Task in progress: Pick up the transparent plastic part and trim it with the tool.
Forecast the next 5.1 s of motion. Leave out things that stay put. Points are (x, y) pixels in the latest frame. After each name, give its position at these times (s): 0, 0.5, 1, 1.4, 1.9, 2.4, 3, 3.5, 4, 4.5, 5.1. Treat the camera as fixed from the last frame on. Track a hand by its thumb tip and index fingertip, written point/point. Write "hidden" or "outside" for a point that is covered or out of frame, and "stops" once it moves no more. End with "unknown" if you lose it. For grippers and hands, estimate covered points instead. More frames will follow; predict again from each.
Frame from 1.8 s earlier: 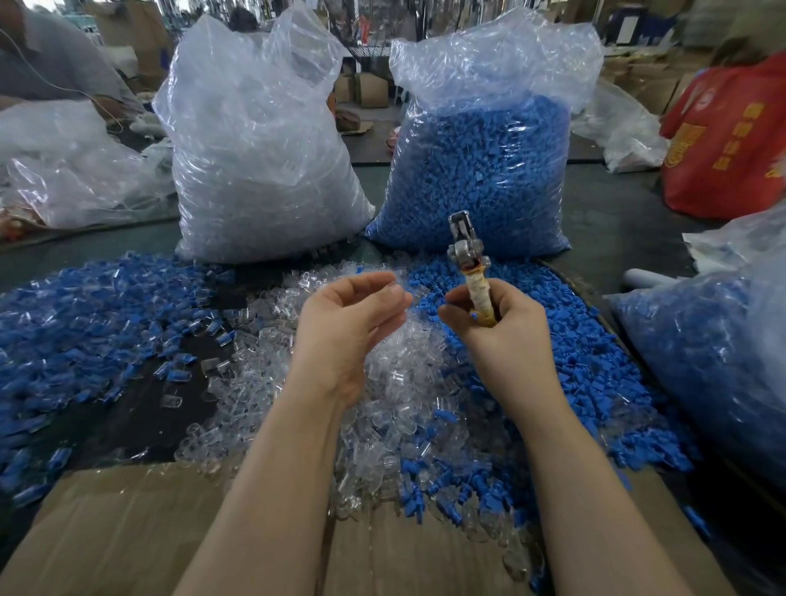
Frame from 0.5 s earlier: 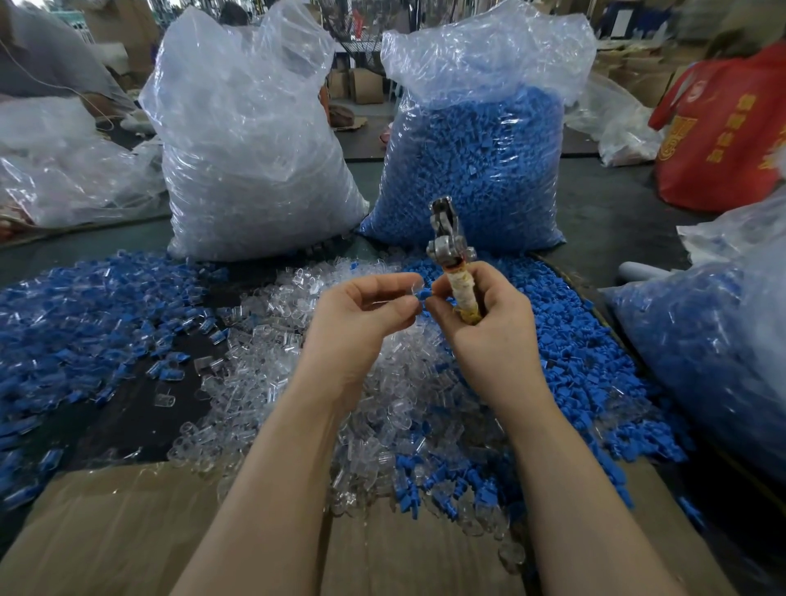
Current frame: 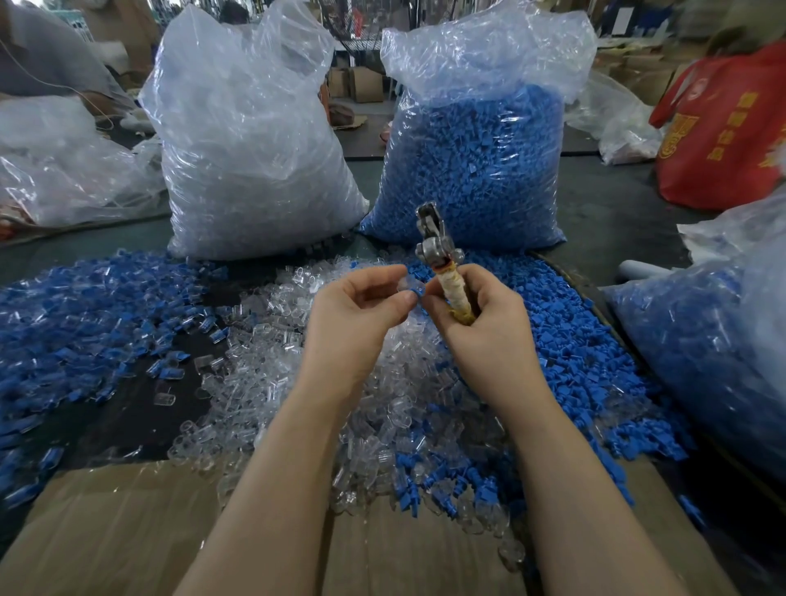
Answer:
pliers with taped yellow handle: (445, 265) (441, 270) (437, 273) (434, 295) (428, 304) (429, 306) (448, 293) (479, 305) (477, 316) (473, 317) (473, 306)
small transparent plastic part: (410, 284) (411, 286) (412, 286) (387, 272) (391, 274) (394, 277) (338, 264) hidden hidden hidden hidden
left hand: (412, 300)/(409, 271) (411, 301)/(405, 270) (411, 302)/(406, 271) (390, 292)/(380, 258) (390, 288)/(380, 256) (395, 288)/(385, 257) (336, 275)/(343, 270) (162, 328)/(209, 325) (237, 291)/(238, 279) (337, 328)/(348, 323) (345, 323)/(353, 322)
right hand: (423, 296)/(430, 297) (418, 297)/(426, 299) (417, 303)/(422, 301) (426, 323)/(436, 324) (429, 335)/(434, 330) (450, 343)/(432, 332) (459, 324)/(460, 316) (496, 332)/(507, 329) (491, 345)/(509, 334) (490, 345)/(504, 336) (491, 337)/(506, 331)

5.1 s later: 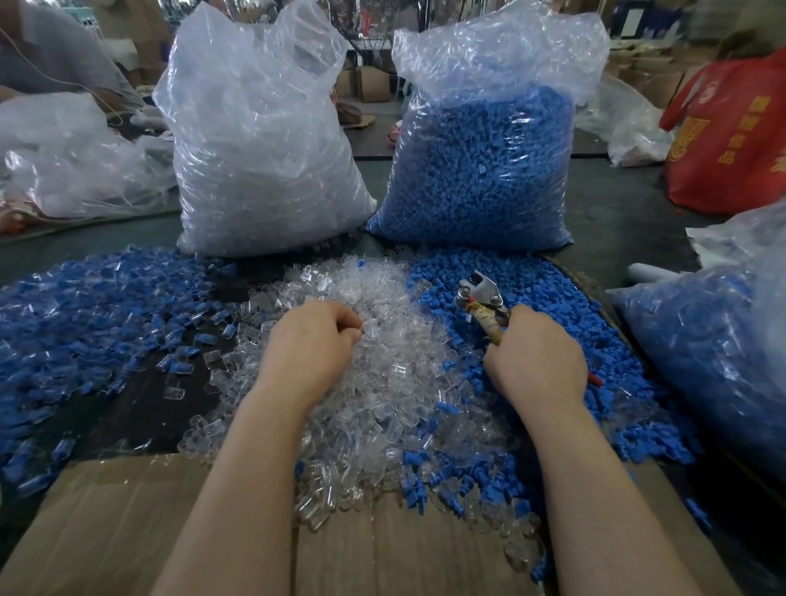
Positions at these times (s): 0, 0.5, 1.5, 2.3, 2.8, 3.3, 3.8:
pliers with taped yellow handle: (481, 307) (478, 294) (475, 265) (460, 270) stops
small transparent plastic part: (360, 329) (381, 296) (413, 296) (421, 294) (423, 289) (420, 288) (413, 280)
left hand: (353, 322)/(361, 320) (394, 307)/(374, 287) (430, 315)/(416, 297) (431, 310)/(425, 286) (428, 299)/(427, 276) (422, 300)/(423, 280) (415, 292)/(416, 264)
right hand: (498, 338)/(514, 332) (491, 329)/(503, 321) (433, 294)/(444, 297) (432, 294)/(437, 299) (434, 297)/(442, 302) (432, 299)/(437, 303) (436, 300)/(435, 302)

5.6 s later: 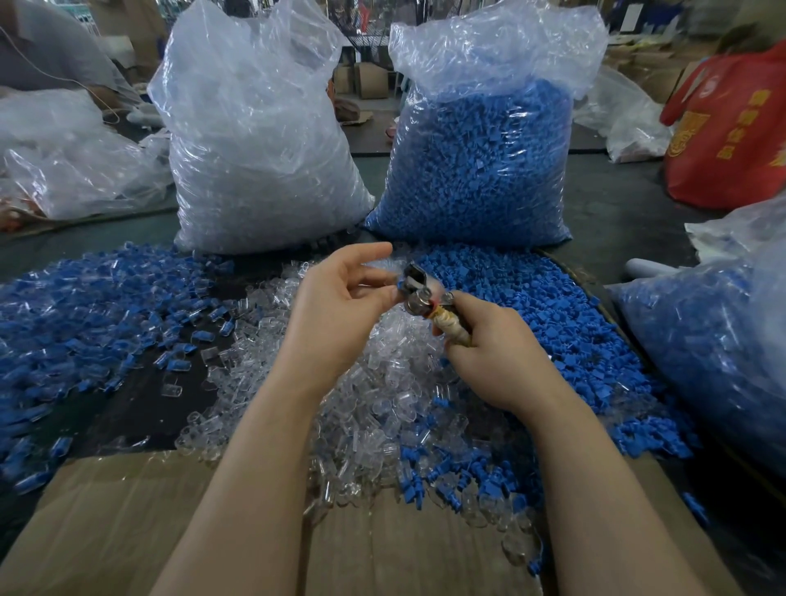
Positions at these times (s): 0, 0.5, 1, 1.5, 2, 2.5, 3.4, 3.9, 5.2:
pliers with taped yellow handle: (435, 308) (474, 297) (485, 311) (476, 311) (481, 284) (480, 269) (449, 275) (453, 273) (445, 292)
small transparent plastic part: (400, 281) (228, 288) hidden hidden hidden hidden hidden hidden hidden
small transparent plastic part: hidden hidden hidden (360, 331) (372, 304) (402, 282) (416, 294) (418, 294) (403, 268)
left hand: (399, 291)/(396, 244) (218, 284)/(232, 284) (242, 276)/(249, 271) (368, 333)/(365, 321) (381, 307)/(364, 301) (402, 289)/(399, 275) (415, 305)/(427, 279) (425, 304)/(428, 274) (399, 279)/(392, 256)
right hand: (452, 337)/(440, 330) (484, 317)/(498, 317) (497, 336)/(512, 328) (488, 336)/(501, 329) (481, 304)/(492, 310) (458, 289)/(467, 298) (429, 299)/(438, 305) (432, 298)/(434, 306) (431, 321)/(439, 322)

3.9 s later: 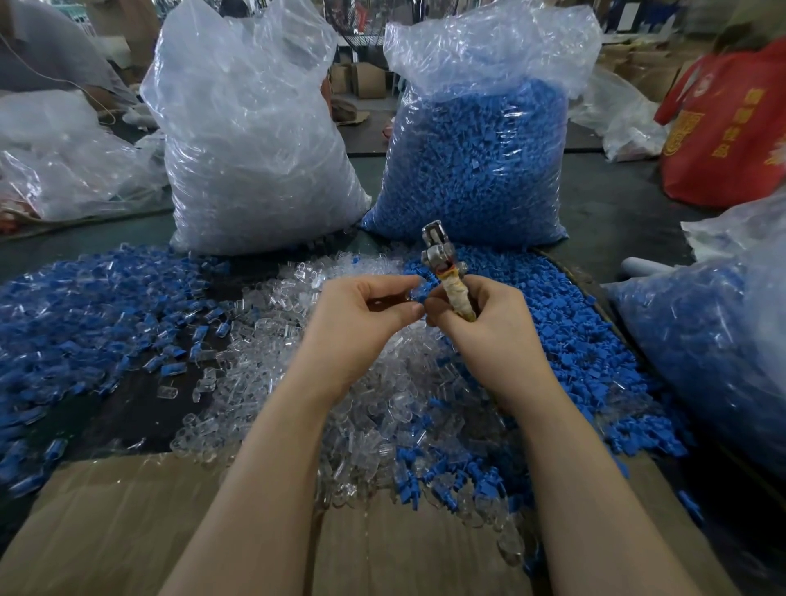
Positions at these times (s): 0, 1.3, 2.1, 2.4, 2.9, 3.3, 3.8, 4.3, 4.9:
pliers with taped yellow handle: (448, 274) (441, 293) (450, 271) (450, 272) (446, 291) (435, 301) (435, 306) stops
small transparent plastic part: (414, 295) (398, 269) (418, 288) (420, 288) (396, 266) (400, 270) (403, 276) stops
left hand: (421, 305)/(424, 275) (395, 280)/(388, 257) (420, 295)/(424, 279) (420, 296)/(424, 282) (400, 279)/(389, 254) (396, 280)/(391, 250) (400, 283)/(397, 248) (398, 287)/(407, 249) (394, 288)/(407, 257)
right hand: (428, 299)/(429, 307) (426, 322)/(435, 323) (426, 293)/(433, 296) (426, 298)/(433, 299) (428, 322)/(434, 317) (422, 330)/(430, 323) (443, 335)/(434, 331) stops

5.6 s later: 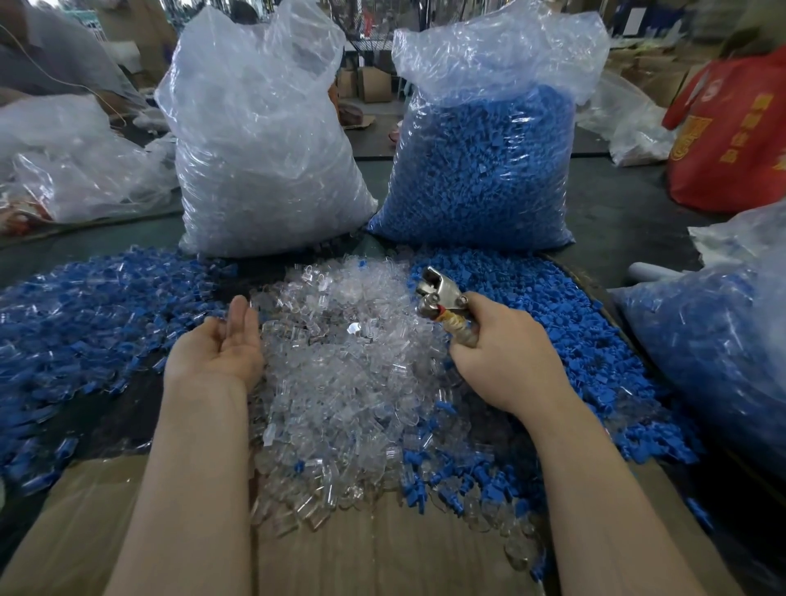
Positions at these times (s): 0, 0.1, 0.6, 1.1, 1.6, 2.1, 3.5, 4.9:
pliers with taped yellow handle: (446, 310) (446, 309) (444, 308) (419, 294) (493, 293) (478, 310) (476, 290) (443, 254)
small transparent plastic part: hidden hidden hidden hidden hidden (378, 329) (386, 288) (415, 289)
left hand: (215, 320)/(226, 309) (218, 319)/(228, 306) (435, 270)/(433, 297) (410, 278)/(407, 285) (377, 336)/(358, 311) (387, 330)/(389, 315) (393, 296)/(386, 279) (424, 301)/(417, 280)
right hand: (454, 340)/(456, 332) (455, 340)/(457, 333) (446, 335)/(457, 326) (453, 337)/(453, 289) (519, 337)/(543, 321) (505, 343)/(519, 337) (494, 323)/(503, 328) (433, 304)/(444, 308)

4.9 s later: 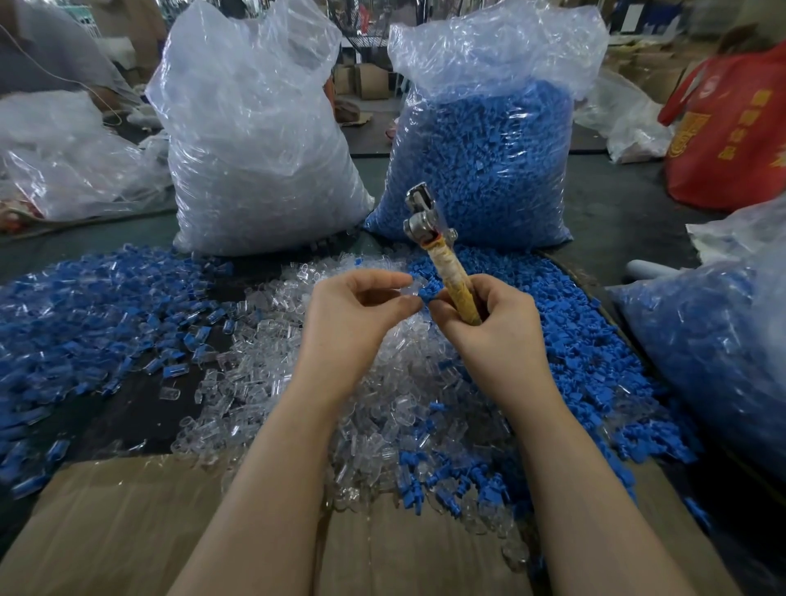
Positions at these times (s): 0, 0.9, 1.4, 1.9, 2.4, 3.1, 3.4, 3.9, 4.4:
pliers with taped yellow handle: (440, 252) (435, 255) (446, 245) (454, 242) (452, 253) (420, 287) (421, 291) stops
small transparent plastic part: (411, 288) (413, 299) (419, 290) (413, 281) (398, 270) (379, 255) stops
left hand: (421, 299)/(413, 278) (421, 307)/(423, 283) (420, 302)/(420, 274) (411, 288)/(413, 276) (395, 277)/(395, 266) (374, 268)/(374, 249) (374, 268)/(374, 248) (376, 270)/(377, 246) (381, 266)/(378, 245)
right hand: (430, 303)/(442, 307) (427, 307)/(434, 308) (429, 292)/(432, 304) (435, 288)/(432, 296) (434, 312)/(434, 301) (427, 348)/(436, 330) (428, 349)/(438, 330) (437, 353)/(440, 333) (444, 352)/(443, 340)

